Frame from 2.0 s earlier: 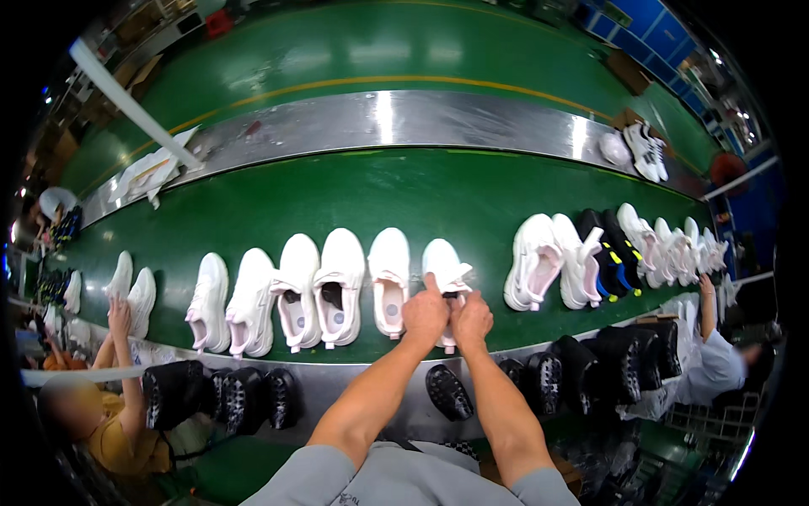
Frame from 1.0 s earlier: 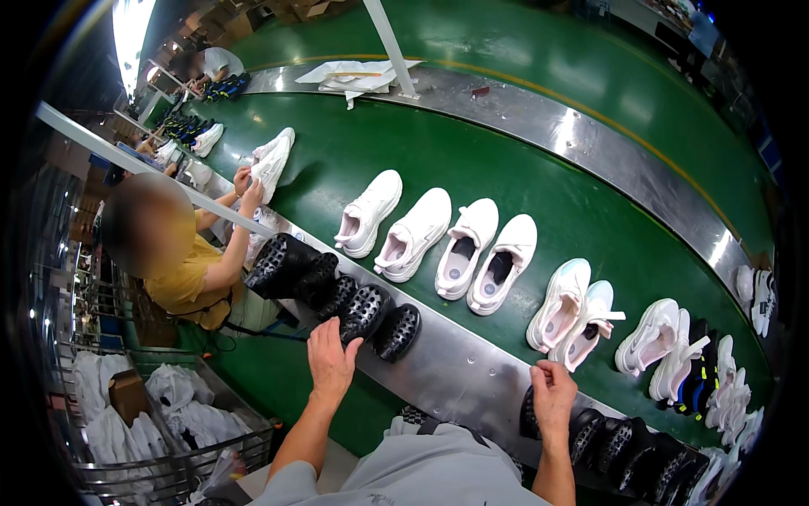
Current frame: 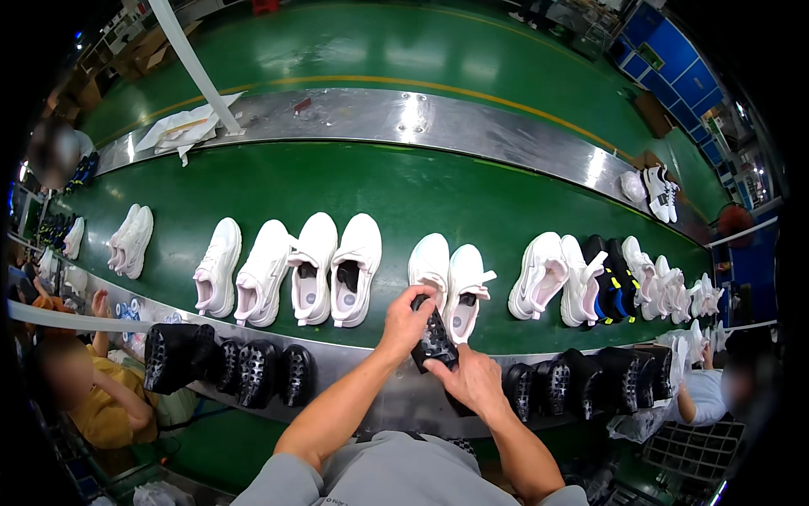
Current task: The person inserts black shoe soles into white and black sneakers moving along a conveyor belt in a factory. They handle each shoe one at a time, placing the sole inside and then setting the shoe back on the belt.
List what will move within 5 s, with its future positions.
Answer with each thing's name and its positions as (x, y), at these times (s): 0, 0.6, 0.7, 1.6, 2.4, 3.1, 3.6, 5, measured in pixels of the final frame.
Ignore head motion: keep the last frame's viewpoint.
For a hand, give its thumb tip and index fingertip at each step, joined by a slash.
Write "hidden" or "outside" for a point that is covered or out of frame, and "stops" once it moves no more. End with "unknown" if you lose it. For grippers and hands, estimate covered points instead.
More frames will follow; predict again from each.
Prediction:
white sneaker with pink lining: (429, 269) (424, 270) (415, 277) (418, 278) (421, 281) (417, 329) (429, 384) (407, 350)
black perforated shoe insert: (431, 334) (431, 296) (423, 298) hidden hidden hidden hidden hidden
left hand: (431, 301)/(429, 292) (428, 280)/(427, 275) (417, 287)/(420, 261) (406, 305)/(404, 282) (418, 317)/(426, 306) (389, 360)/(392, 329) (401, 378)/(428, 361) (394, 383)/(388, 370)
right hand: (428, 365)/(458, 362) (422, 313)/(440, 306) (424, 314)/(440, 300) (433, 303)/(423, 286) (447, 282)/(447, 291) (441, 339)/(444, 331) (444, 388)/(448, 389) (413, 392)/(411, 380)

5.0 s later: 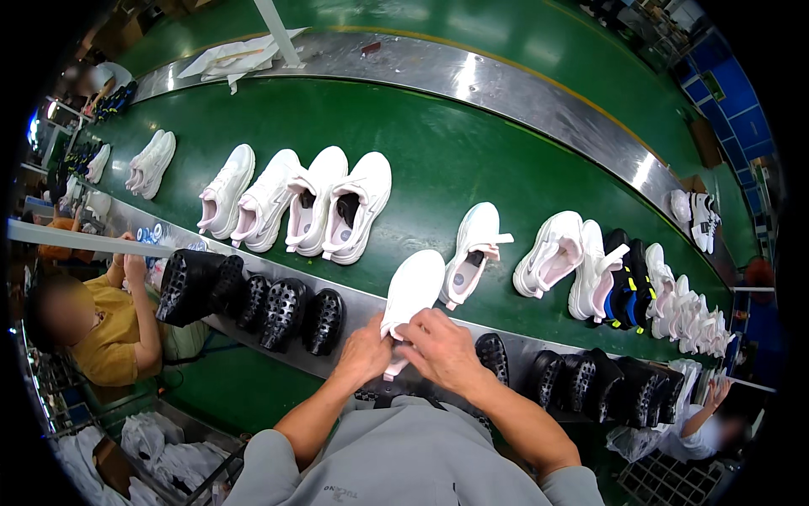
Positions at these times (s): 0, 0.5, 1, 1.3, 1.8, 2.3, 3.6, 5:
white sneaker with pink lining: (410, 301) (422, 252) (437, 242) stops
white sneaker with pink lining: (471, 253) (471, 253) (480, 241) (481, 240) (474, 248) (462, 250) (476, 267) (443, 239)
left hand: (389, 335)/(387, 320) (401, 279)/(399, 261) (451, 270)/(448, 258) (472, 274)/(485, 259) (458, 298)/(469, 285) (450, 288)/(458, 273) (455, 290)/(446, 292) (518, 295)/(537, 283)
right hand: (405, 347)/(404, 334) (482, 292)/(501, 270) (476, 271)/(472, 251) (462, 279)/(476, 274) (451, 293)/(461, 286) (447, 294)/(445, 282) (467, 281)/(468, 292) (569, 311)/(577, 304)

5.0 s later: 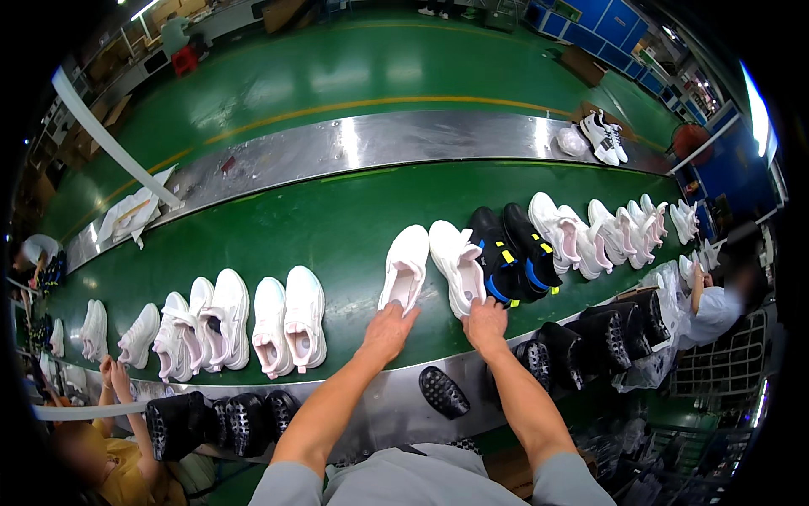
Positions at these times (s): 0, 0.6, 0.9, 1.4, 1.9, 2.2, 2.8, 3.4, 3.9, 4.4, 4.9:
white sneaker with pink lining: (403, 268) (395, 286) (389, 292) (389, 292) (388, 297) (379, 297) (385, 294) stops
white sneaker with pink lining: (458, 266) (429, 295) (429, 295) (429, 295) (429, 295) (429, 295) (429, 295) (440, 296) (434, 289) (429, 278) (417, 280)
black perforated shoe insert: (444, 392) (444, 392) (442, 392) (402, 356) (402, 306) (389, 307) (395, 303) stops
black perforated shoe insert: hidden hidden hidden hidden hidden hidden (619, 334) (636, 330) (481, 322) (444, 299) (428, 295)
left hand: (402, 330)/(413, 310) (407, 351)/(409, 336) (391, 370)/(391, 358) (389, 321)/(386, 308) (402, 283)/(399, 283) (390, 291)/(387, 291) (371, 314)/(371, 310) (456, 348)/(456, 343) (481, 320)/(459, 294) (431, 290)/(436, 280) (426, 293)/(425, 276)
right hand: (470, 315)/(477, 304) (451, 373)/(463, 352) (453, 416)/(465, 398) (406, 385)/(426, 375) (404, 321)/(413, 315) (394, 322)/(397, 313) (548, 375)/(549, 373) (629, 358)/(644, 350) (490, 343)/(492, 357) (433, 316)/(449, 314) (422, 305)/(428, 298)

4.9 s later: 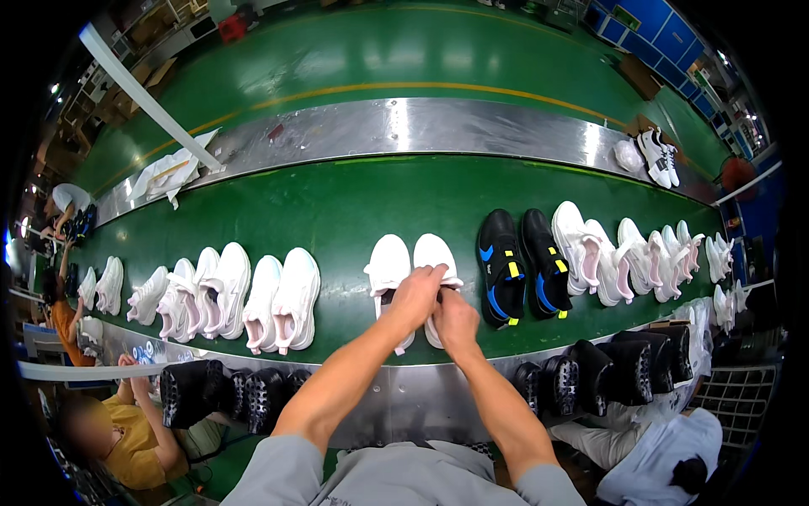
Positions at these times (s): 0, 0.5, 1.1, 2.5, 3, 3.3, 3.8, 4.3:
white sneaker with pink lining: (391, 281) (380, 279) (375, 301) stops
white sneaker with pink lining: (436, 276) (412, 289) stops
black sneaker with blue and yellow trim: (502, 267) (502, 267) (497, 263) (473, 288) stops
black sneaker with blue and yellow trim: (545, 263) (545, 263) (532, 263) (508, 286) stops
black perforated shoe insert: (444, 293) (412, 290) stops
left hand: (441, 291)/(444, 273) (387, 341)/(393, 327) (498, 331)/(509, 314) (450, 432)/(472, 413) (455, 429)/(475, 408) (448, 437)/(466, 417) (466, 438)/(484, 418) (470, 438)/(485, 420)
right hand: (437, 303)/(445, 297) (442, 314)/(452, 304) (519, 314)/(523, 301) outside/(479, 499) outside/(435, 501) (432, 489)/(437, 483) (467, 477)/(465, 476) (493, 487)/(487, 490)

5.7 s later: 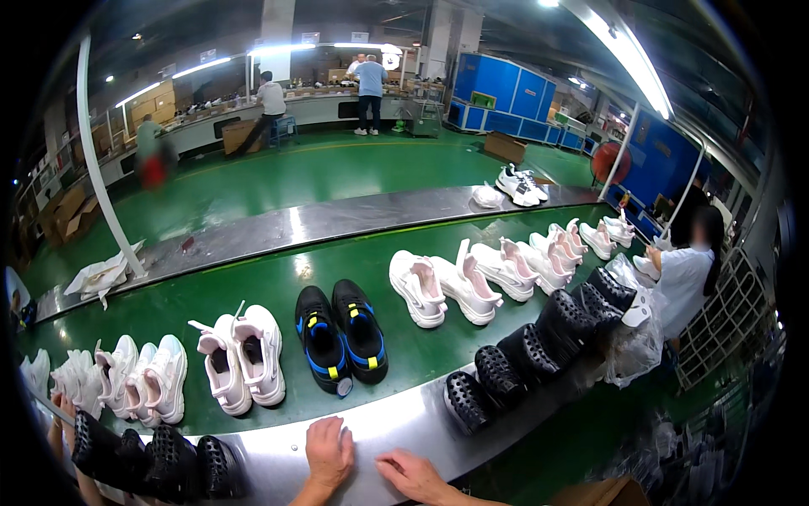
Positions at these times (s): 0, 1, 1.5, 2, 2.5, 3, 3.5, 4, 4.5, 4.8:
left hand: (348, 436)/(341, 423) (360, 407)/(360, 404) (361, 408)/(361, 403) (364, 407)/(364, 403) (369, 406)/(368, 402) (371, 405)/(370, 402) (372, 405)/(371, 402) stops
right hand: (380, 467)/(379, 460) (368, 401)/(368, 402) (370, 404)/(369, 402) (370, 404)/(370, 402) (375, 404)/(374, 401) (375, 403)/(375, 400) (377, 402)/(377, 398) (378, 401)/(378, 397) stops

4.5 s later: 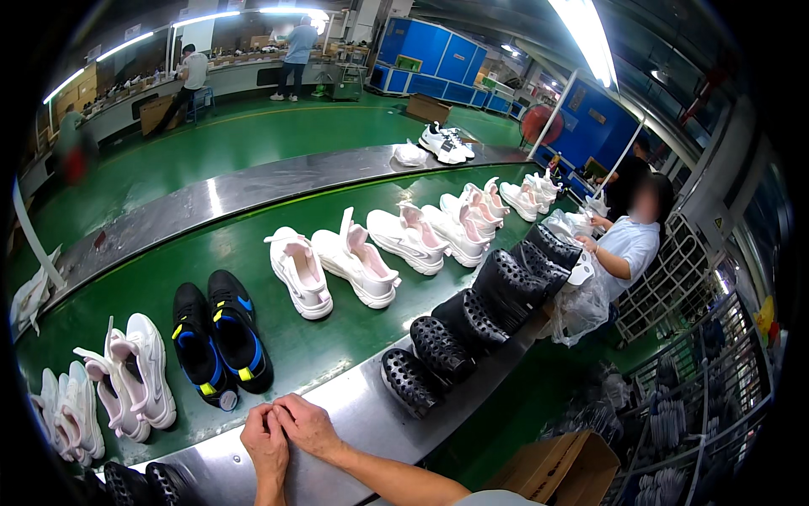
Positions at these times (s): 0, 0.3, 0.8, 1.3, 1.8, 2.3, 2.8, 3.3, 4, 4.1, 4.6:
white sneaker with pink lining: (300, 272) (300, 272) (300, 272) (300, 272) (300, 272) (300, 272) (308, 282) (311, 291) (307, 298) stops
white sneaker with pink lining: (355, 266) (355, 266) (355, 266) (355, 266) (355, 266) (355, 266) (350, 262) (352, 275) (344, 289) stops
black perforated shoe insert: hidden hidden hidden hidden hidden (527, 268) (527, 268) (527, 268) (529, 269) (527, 269) (486, 260)
left hand: (271, 412)/(272, 409) (272, 411)/(274, 408) (277, 409)/(278, 406) (282, 406)/(283, 404) (288, 404)/(289, 401) (298, 401)/(296, 397) (302, 397)/(302, 393) (309, 394)/(309, 389) (310, 394)/(309, 389) (308, 393)/(308, 389) (368, 361)/(345, 332)
right hand: (279, 409)/(279, 404) (281, 408)/(281, 402) (285, 405)/(285, 401) (290, 402)/(290, 400) (296, 399)/(296, 395) (308, 334)/(317, 312) (328, 307)/(338, 289) (324, 325)/(338, 309) (541, 281)/(558, 276) (541, 280)/(557, 279) (514, 280)/(521, 272)

